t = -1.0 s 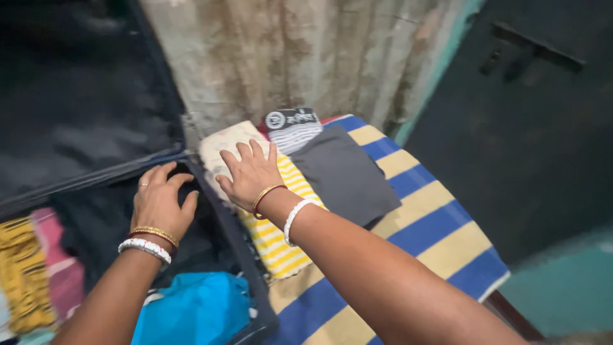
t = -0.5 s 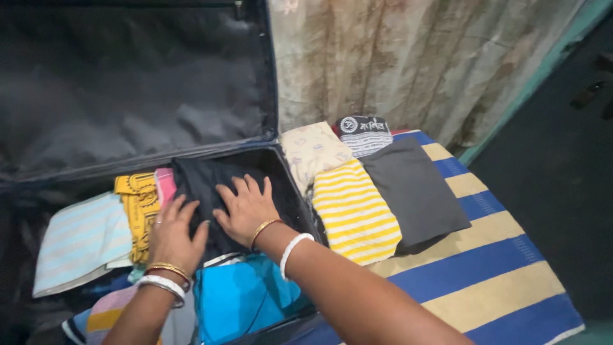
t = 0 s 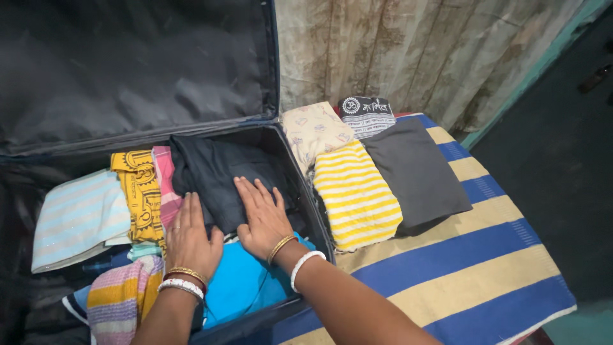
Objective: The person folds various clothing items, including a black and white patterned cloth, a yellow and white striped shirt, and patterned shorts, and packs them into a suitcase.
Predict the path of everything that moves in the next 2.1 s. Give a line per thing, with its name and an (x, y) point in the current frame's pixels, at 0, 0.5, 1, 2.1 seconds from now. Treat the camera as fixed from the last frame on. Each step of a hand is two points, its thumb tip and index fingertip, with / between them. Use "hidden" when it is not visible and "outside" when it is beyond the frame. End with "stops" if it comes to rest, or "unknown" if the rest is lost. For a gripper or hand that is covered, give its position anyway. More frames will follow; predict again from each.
dark navy folded garment: (225, 179) (225, 179) (230, 181) (236, 148)
left hand: (215, 226)/(191, 191) (222, 223)/(196, 190) (227, 222)/(187, 187) (217, 169)/(188, 139)
right hand: (244, 227)/(239, 178) (254, 206)/(250, 186) (264, 199)/(267, 193) (280, 166)/(279, 137)

